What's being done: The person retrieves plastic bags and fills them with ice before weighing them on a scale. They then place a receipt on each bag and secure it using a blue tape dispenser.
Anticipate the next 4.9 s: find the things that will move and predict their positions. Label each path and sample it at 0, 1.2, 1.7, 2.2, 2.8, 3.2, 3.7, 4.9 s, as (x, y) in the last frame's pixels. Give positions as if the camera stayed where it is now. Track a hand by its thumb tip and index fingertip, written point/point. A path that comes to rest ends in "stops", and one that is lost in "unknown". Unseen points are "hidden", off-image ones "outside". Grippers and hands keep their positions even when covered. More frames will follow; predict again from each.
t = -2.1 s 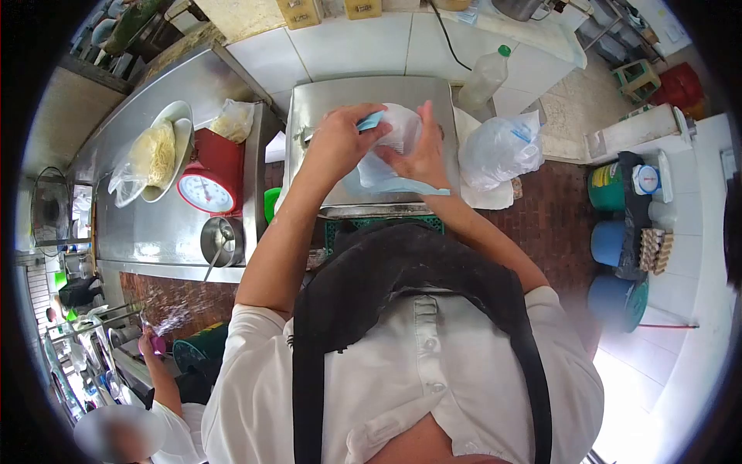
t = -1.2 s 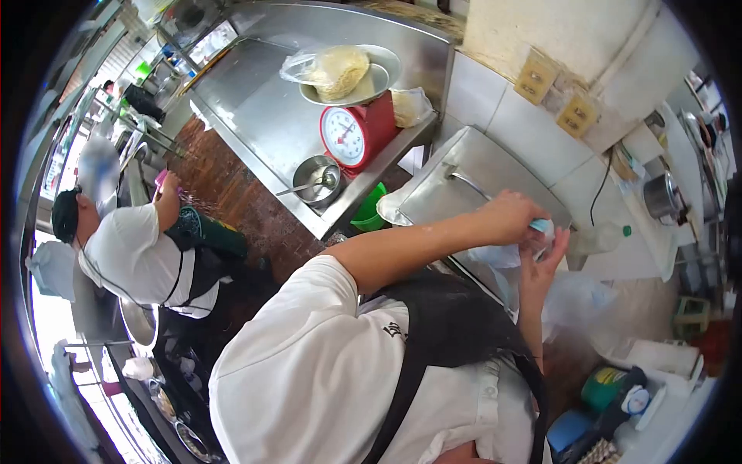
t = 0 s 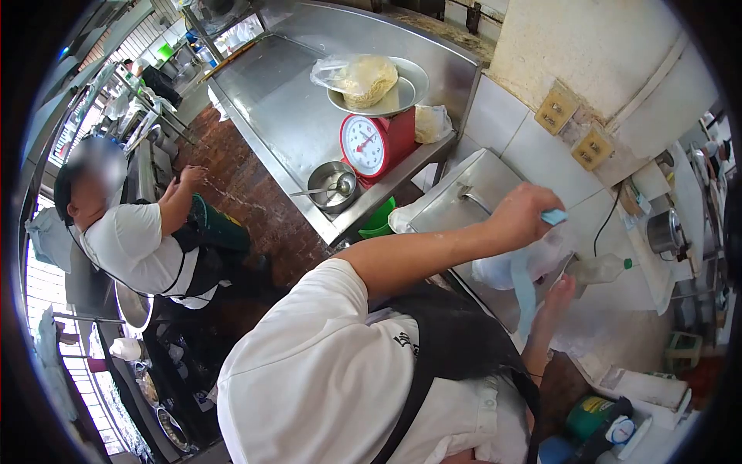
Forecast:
light blue label strip: (553, 217) (575, 373) (577, 325) (510, 339) (550, 313) (523, 346) (569, 316) (527, 290)
translucent plastic bag: (522, 258) (570, 408) (578, 355) (554, 320) (588, 335) (563, 319) (585, 328) (583, 327)
left hand: (559, 222)/(557, 213) (575, 390)/(575, 387) (601, 316)/(596, 317) (547, 306)/(548, 297) (560, 321)/(559, 306) (547, 328)/(548, 311) (574, 323)/(577, 307) (523, 293)/(523, 286)
right hand: (563, 281)/(571, 273) (577, 398)/(576, 371) (608, 337)/(602, 338) (567, 328)/(572, 324) (599, 362)/(615, 356) (550, 342)/(572, 336) (568, 337)/(601, 333) (540, 293)/(558, 275)

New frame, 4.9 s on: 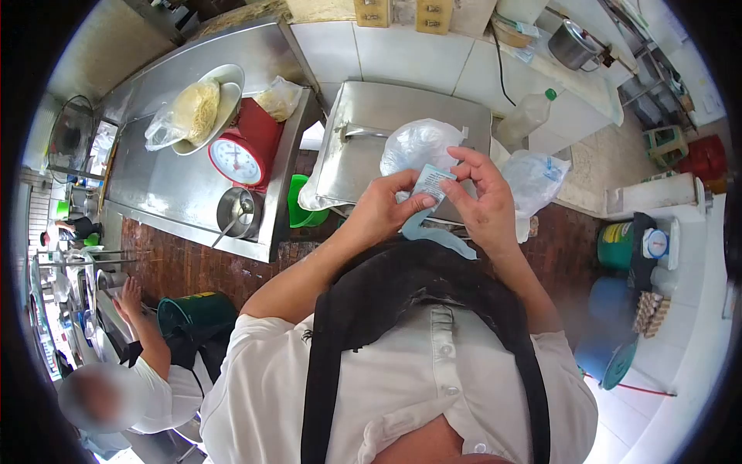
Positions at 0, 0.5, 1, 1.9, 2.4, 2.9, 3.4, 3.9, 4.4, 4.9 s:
light blue label strip: (430, 188) (424, 195) (427, 200) (430, 187) (428, 186) (417, 188) (421, 137) (422, 132) (426, 132) (405, 132)
left hand: (429, 193)/(428, 185) (419, 182)/(413, 179) (422, 179)/(418, 184) (429, 180)/(427, 182) (429, 183)/(423, 167) (419, 196)/(437, 169) (418, 139)/(431, 123) (438, 137)/(433, 125) (444, 138)/(440, 127) (425, 133)/(419, 119)
right hand: (444, 183)/(451, 152) (433, 175)/(439, 168) (437, 173)/(443, 168) (445, 174)/(451, 170) (438, 187)/(458, 143) (452, 181)/(466, 147) (445, 162)/(450, 156) (431, 162)/(480, 128) (455, 146)/(471, 134) (440, 184)/(485, 154)

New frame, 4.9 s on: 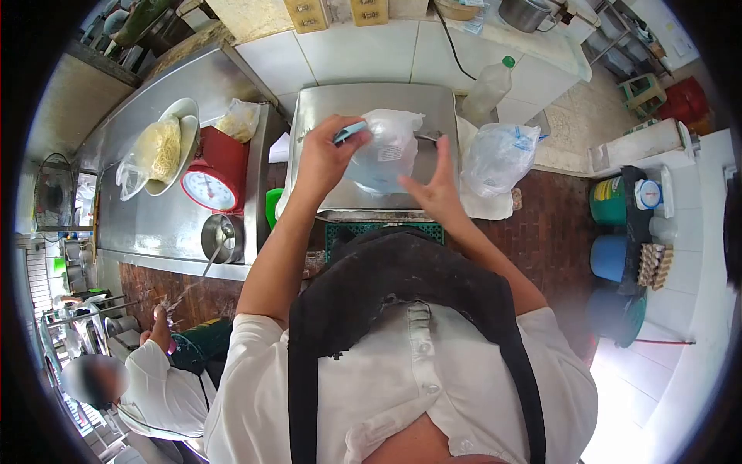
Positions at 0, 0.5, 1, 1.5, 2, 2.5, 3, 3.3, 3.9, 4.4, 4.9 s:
light blue label strip: (350, 132) (367, 178) (356, 174) (292, 220) (314, 281) (400, 214) (429, 232) (471, 172) (481, 126) (469, 137) (472, 202)
translucent plastic bag: (385, 148) (385, 143) (379, 143) (309, 202) (433, 157) (516, 204) (544, 220) (555, 209) (499, 177) (496, 163) (489, 154)
left hand: (370, 130)/(363, 116) (360, 131)/(350, 122) (348, 121)/(342, 113) (284, 159)/(281, 144) (308, 263)/(340, 242) (412, 159)/(431, 161) (446, 197)/(454, 184) (483, 118)/(486, 124) (493, 128)/(488, 132) (477, 135)/(481, 136) (474, 135)/(476, 134)
right hand: (401, 177)/(444, 136) (422, 171)/(445, 137) (417, 165)/(436, 136) (437, 152)/(437, 140) (450, 151)/(449, 138) (464, 151)/(462, 138) (514, 140)/(506, 128) (560, 142)/(544, 128) (535, 147)/(534, 150) (515, 161)/(521, 154) (494, 170)/(495, 162)

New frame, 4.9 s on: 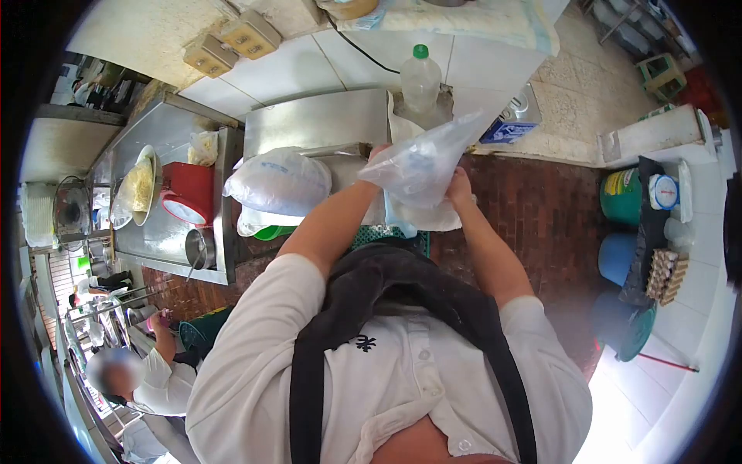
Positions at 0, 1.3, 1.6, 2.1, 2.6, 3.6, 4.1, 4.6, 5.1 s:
light blue label strip: (397, 218) (281, 218) (245, 245) (237, 267) (258, 264) (226, 185) (237, 224) (234, 229) (236, 231)
translucent plastic bag: (422, 161) (313, 201) stops
translucent plastic bag: (278, 182) (278, 182) (278, 182) (278, 182) (278, 182) (287, 184) (291, 185) stops
left hand: (398, 143)/(404, 141) (281, 219)/(295, 227) (241, 251)/(246, 242) (221, 258)/(228, 253) (247, 246)/(245, 242) (234, 189)/(236, 173) stops
right hand: (443, 174)/(446, 164) (283, 231)/(287, 208) (247, 239)/(249, 235) (234, 250)/(236, 244) (241, 231)/(242, 223) (268, 188)/(280, 167) (265, 185)/(294, 150) (269, 180)/(281, 162) (274, 181)/(290, 165)

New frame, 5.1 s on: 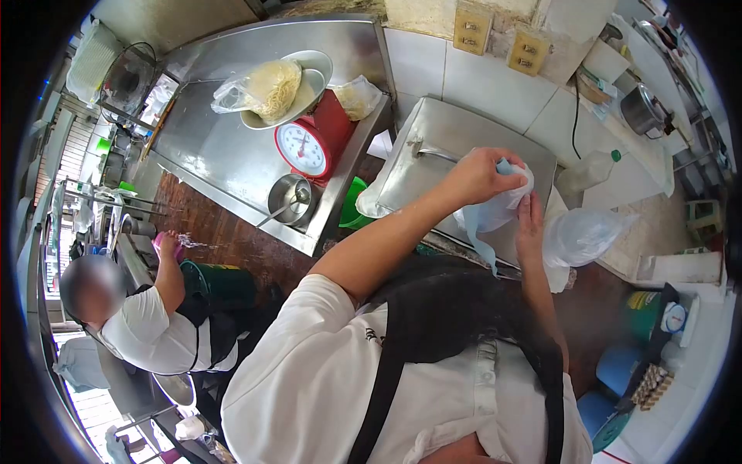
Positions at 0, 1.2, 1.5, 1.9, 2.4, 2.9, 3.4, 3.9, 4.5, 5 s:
light blue label strip: (473, 218) (472, 219) (473, 220) (484, 225) (557, 229) (564, 240) (579, 303) (517, 242) (540, 245) (564, 247)
translucent plastic bag: (501, 203) (498, 204) (499, 203) (506, 193) (570, 192) (605, 302) (589, 240) (585, 248) (561, 232) (591, 238)
left hand: (521, 180)/(515, 166) (522, 180)/(513, 165) (522, 179)/(514, 163) (507, 170)/(506, 161) (548, 163)/(542, 160) (599, 203)/(590, 193) (582, 213)/(579, 211) (538, 221)/(533, 221) (562, 231)/(560, 230) (585, 220)/(576, 205)

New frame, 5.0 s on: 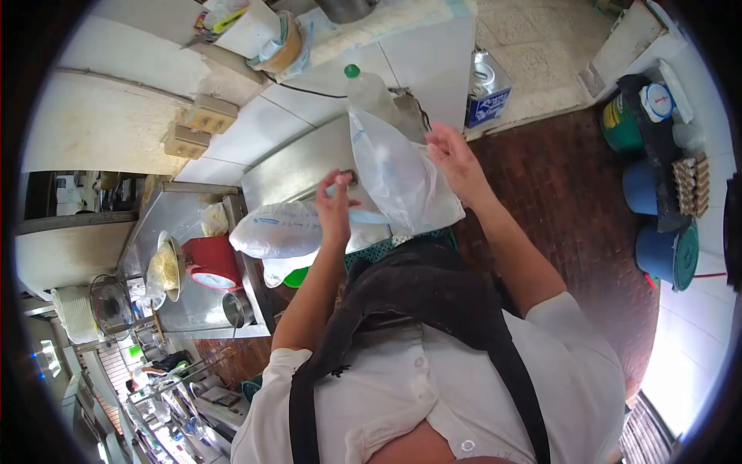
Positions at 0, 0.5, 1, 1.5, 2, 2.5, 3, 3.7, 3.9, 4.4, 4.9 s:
light blue label strip: (359, 215) (370, 192) (355, 219) (376, 249) (301, 318) (284, 388) (331, 452) outside hidden hidden hidden
left hand: (353, 175)/(344, 167) (396, 185)/(372, 158) (359, 196)/(348, 181) (324, 238)/(342, 228) (299, 305)/(303, 303) (274, 386)/(277, 377) (304, 448)/(304, 439) outside (353, 452)/(355, 454) (343, 419)/(343, 414) (333, 371)/(333, 364)
right hand: (426, 153)/(432, 127) (386, 191)/(399, 142) (423, 196)/(436, 165) (397, 237)/(390, 222) (296, 327)/(289, 296) (270, 390)/(271, 386) (301, 447)/(302, 443) outside outside outside (245, 435)/(254, 433)

